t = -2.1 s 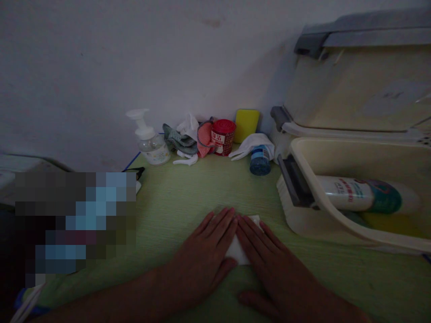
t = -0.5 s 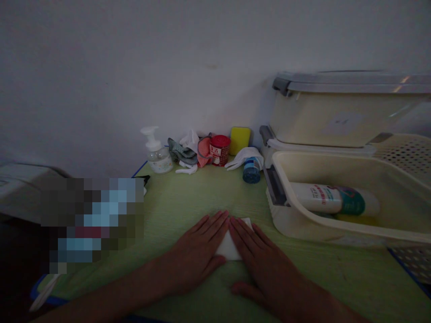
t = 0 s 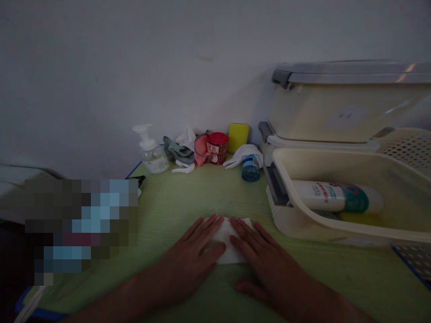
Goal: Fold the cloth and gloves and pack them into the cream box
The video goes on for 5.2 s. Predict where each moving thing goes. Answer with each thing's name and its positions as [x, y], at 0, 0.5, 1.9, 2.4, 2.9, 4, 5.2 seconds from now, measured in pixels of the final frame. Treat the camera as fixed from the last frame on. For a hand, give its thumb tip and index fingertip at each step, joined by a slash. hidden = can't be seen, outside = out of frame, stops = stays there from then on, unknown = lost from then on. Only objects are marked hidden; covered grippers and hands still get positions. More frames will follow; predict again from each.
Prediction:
folded white cloth: [228, 240] [227, 240] [229, 236] [228, 241] [229, 245] [224, 243] [222, 259]
left hand: [211, 255]/[225, 244] [215, 264]/[225, 251] [210, 244]/[221, 243] [211, 252]/[220, 249] [213, 255]/[222, 253] [227, 272]/[227, 272] [219, 287]/[219, 283]
right hand: [239, 284]/[226, 240] [235, 261]/[230, 240] [247, 245]/[237, 244] [247, 249]/[240, 253] [248, 253]/[241, 258] [232, 269]/[234, 281] [241, 266]/[235, 262]

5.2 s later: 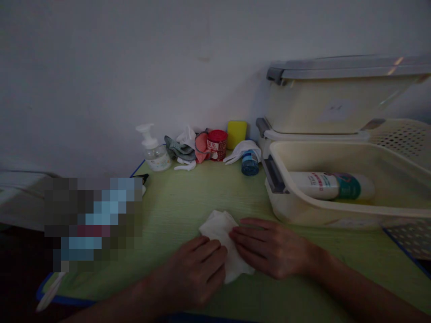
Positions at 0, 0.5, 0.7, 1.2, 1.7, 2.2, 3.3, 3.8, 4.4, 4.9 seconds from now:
folded white cloth: [226, 245] [227, 244] [226, 237] [224, 230] [223, 229] stops
left hand: [224, 268]/[224, 267] [216, 259]/[221, 262] [215, 246]/[220, 254] [214, 226]/[206, 237] [211, 221]/[204, 211] [209, 222]/[212, 225] [212, 241]/[227, 232] [206, 256]/[229, 232] [204, 266]/[227, 234] [203, 261]/[224, 235]
right hand: [244, 250]/[238, 248] [240, 250]/[234, 253] [240, 245]/[234, 249] [231, 221]/[234, 221] [233, 216]/[239, 215] [232, 215]/[233, 219] [236, 211]/[234, 216] [227, 227]/[215, 221] [240, 276]/[218, 223] [247, 268]/[222, 230]

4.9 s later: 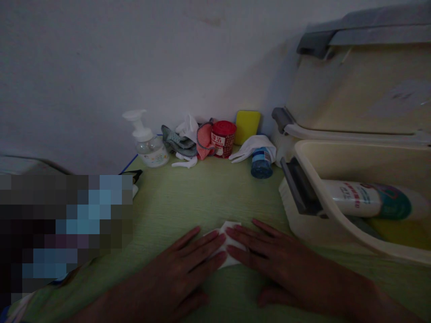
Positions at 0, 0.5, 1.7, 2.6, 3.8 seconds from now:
folded white cloth: [228, 243] [228, 244] [242, 255] [238, 252] [253, 264]
left hand: [201, 284]/[228, 255] [208, 274]/[229, 254] [242, 265]/[233, 248] [242, 256]/[229, 249] [238, 261]/[251, 250]
right hand: [256, 302]/[226, 249] [243, 268]/[225, 248] [242, 257]/[246, 247] [242, 276]/[241, 245] unknown

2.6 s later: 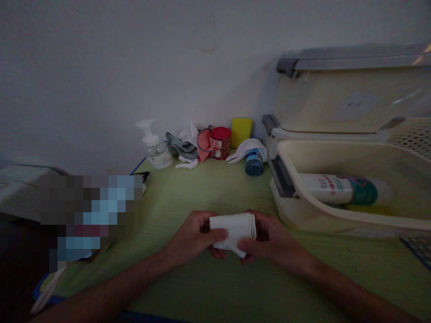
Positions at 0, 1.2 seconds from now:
folded white cloth: [233, 231] [243, 235]
left hand: [236, 233]/[226, 233] [231, 232]/[243, 227]

